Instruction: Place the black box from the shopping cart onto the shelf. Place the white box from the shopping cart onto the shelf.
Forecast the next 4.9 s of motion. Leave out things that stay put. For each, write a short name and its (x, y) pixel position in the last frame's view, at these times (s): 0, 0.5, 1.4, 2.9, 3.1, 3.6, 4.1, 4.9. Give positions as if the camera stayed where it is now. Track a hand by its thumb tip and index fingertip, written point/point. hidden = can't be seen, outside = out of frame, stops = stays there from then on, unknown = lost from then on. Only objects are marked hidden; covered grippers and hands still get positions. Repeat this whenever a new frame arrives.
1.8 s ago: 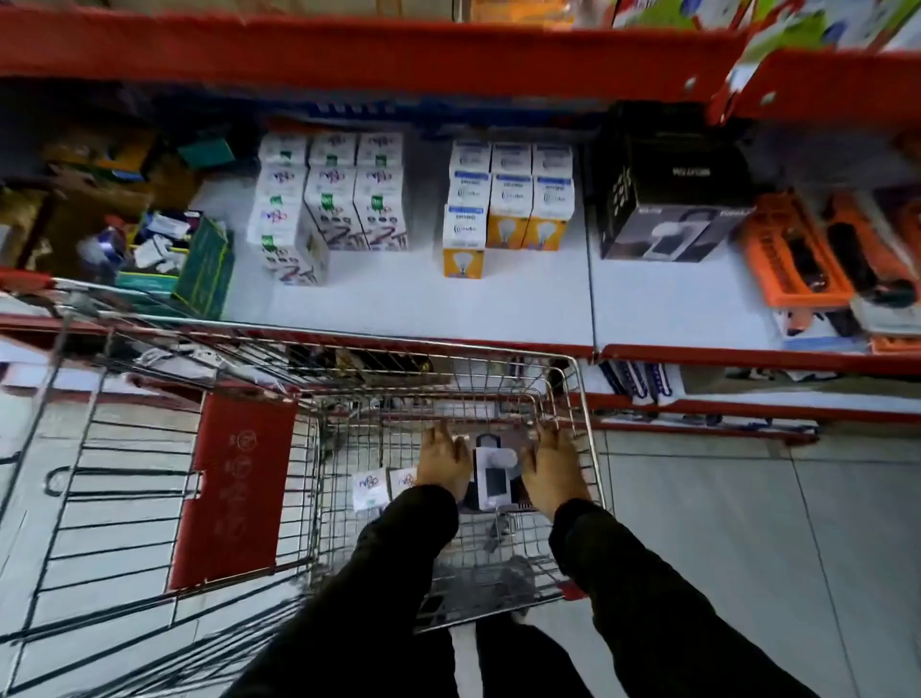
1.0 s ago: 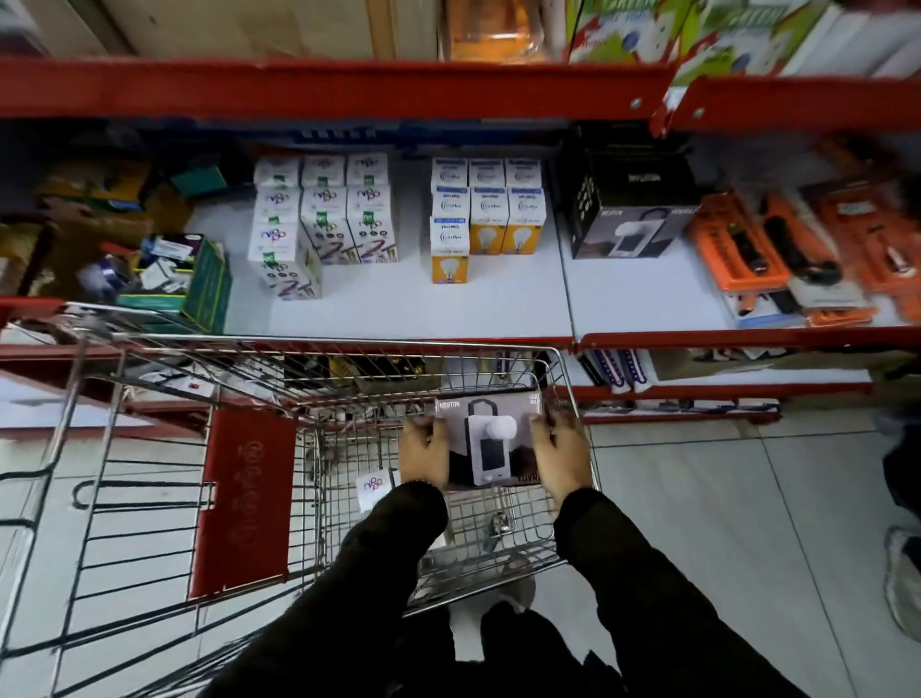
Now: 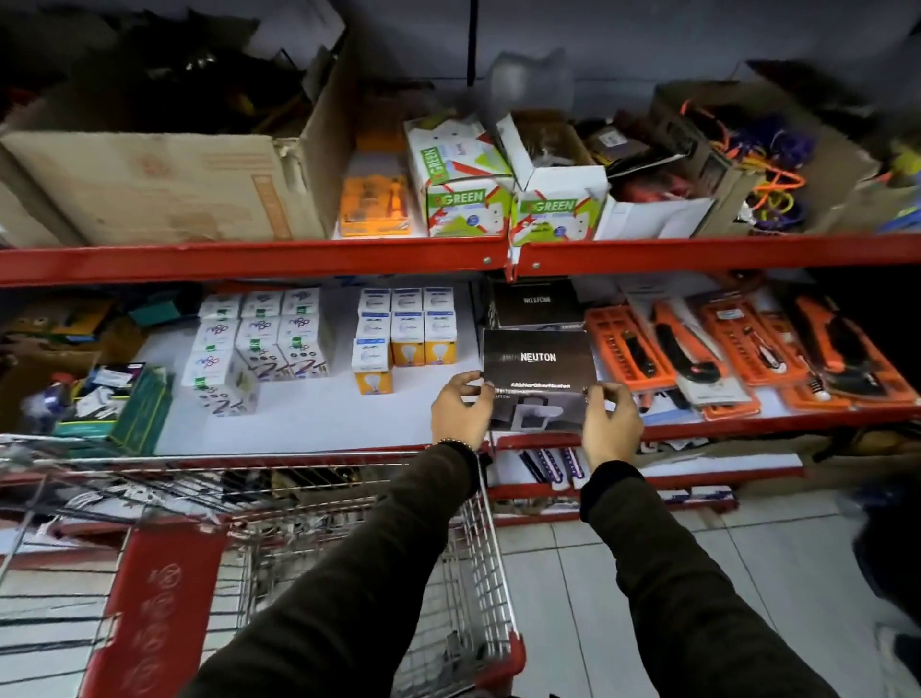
black Neuton box: (537, 379) (553, 370) stops
white bulb box with green label: (296, 608) (296, 608) hidden (264, 532) (244, 485) (248, 378) (265, 379) (256, 377)
white bulb box with green label: hidden hidden hidden (315, 521) (305, 479) (291, 373) (297, 375) (302, 376)
left hand: (488, 382)/(484, 375) (514, 387)/(508, 376) (386, 477)/(388, 445) (255, 553)/(260, 500) (235, 508)/(240, 452) (229, 390)/(244, 349) (239, 382)/(257, 349) (278, 528)/(284, 495)
right hand: (594, 391)/(590, 392) (605, 383)/(603, 379) (425, 480)/(426, 447) (300, 555)/(306, 497) (292, 512)/(294, 449) (285, 398)/(283, 350) (297, 379)/(301, 355) (312, 519)/(316, 486)

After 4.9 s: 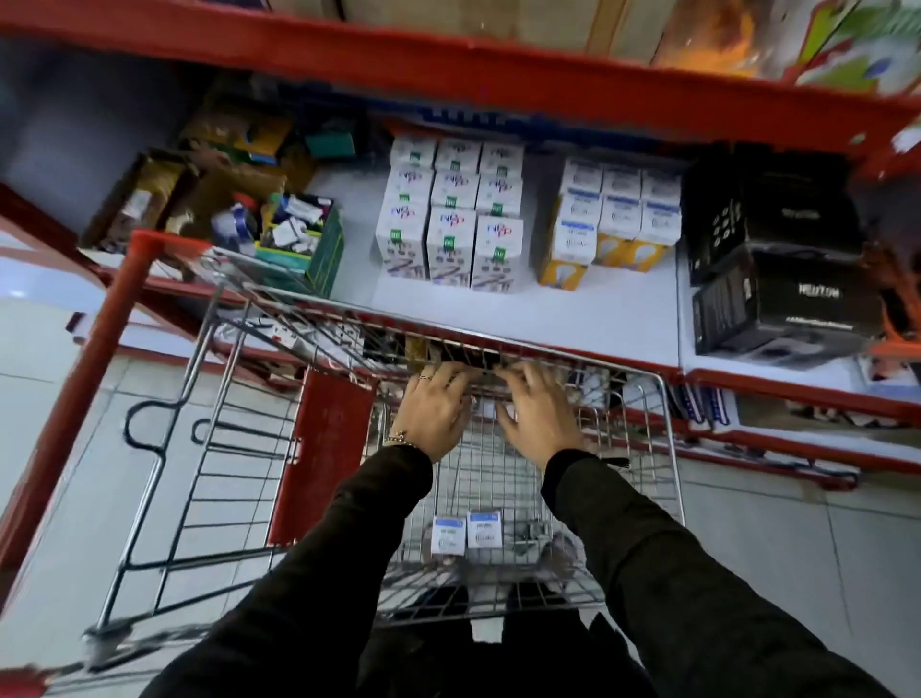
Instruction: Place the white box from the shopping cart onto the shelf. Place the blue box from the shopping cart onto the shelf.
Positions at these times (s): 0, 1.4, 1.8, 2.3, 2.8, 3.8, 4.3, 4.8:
blue, white and yellow bulb box: (448, 535) (515, 436) (601, 359) (644, 270) (639, 260) (616, 254) stops
blue, white and yellow bulb box: (485, 530) (557, 437) (641, 365) (676, 278) (667, 275) (656, 261) stops
left hand: (465, 407)/(470, 376) (511, 446)/(516, 412) (613, 372)/(597, 335) (622, 276)/(639, 243) (638, 269)/(596, 253) (622, 250)/(604, 283) (501, 276)/(502, 301) (460, 244)/(440, 255)
right hand: (499, 406)/(502, 374) (554, 467)/(553, 415) (629, 392)/(633, 338) (665, 303)/(673, 250) (679, 271)/(699, 260) (668, 259)/(653, 274) (602, 280)/(593, 295) (503, 247)/(504, 255)

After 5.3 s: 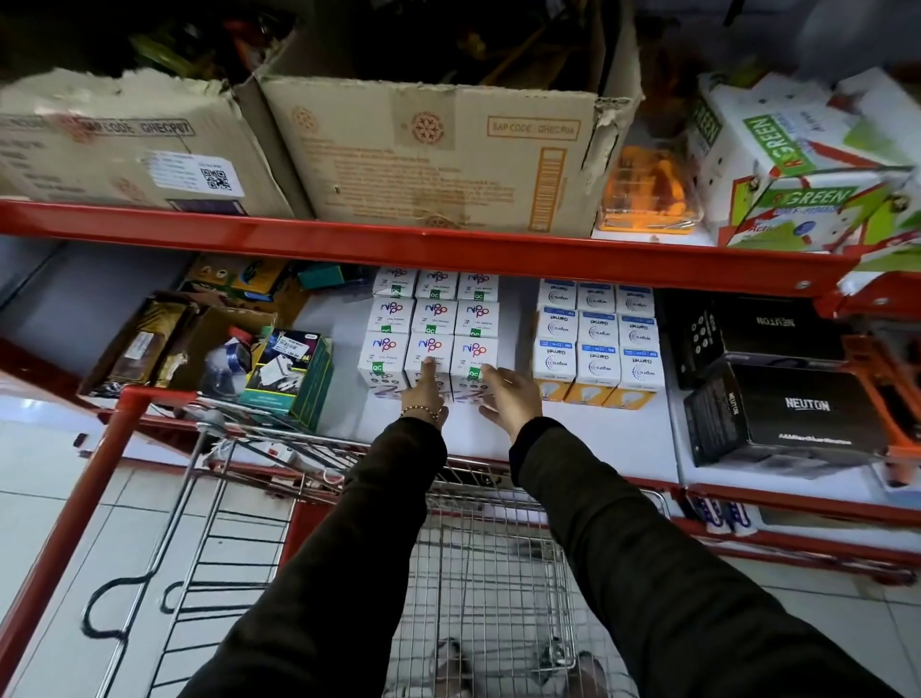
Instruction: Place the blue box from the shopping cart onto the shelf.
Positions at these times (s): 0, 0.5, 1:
left hand: (437, 368)/(419, 378) (537, 412)/(532, 424) (767, 437)/(735, 428)
right hand: (483, 367)/(486, 374) (621, 424)/(612, 429) (866, 450)/(852, 450)

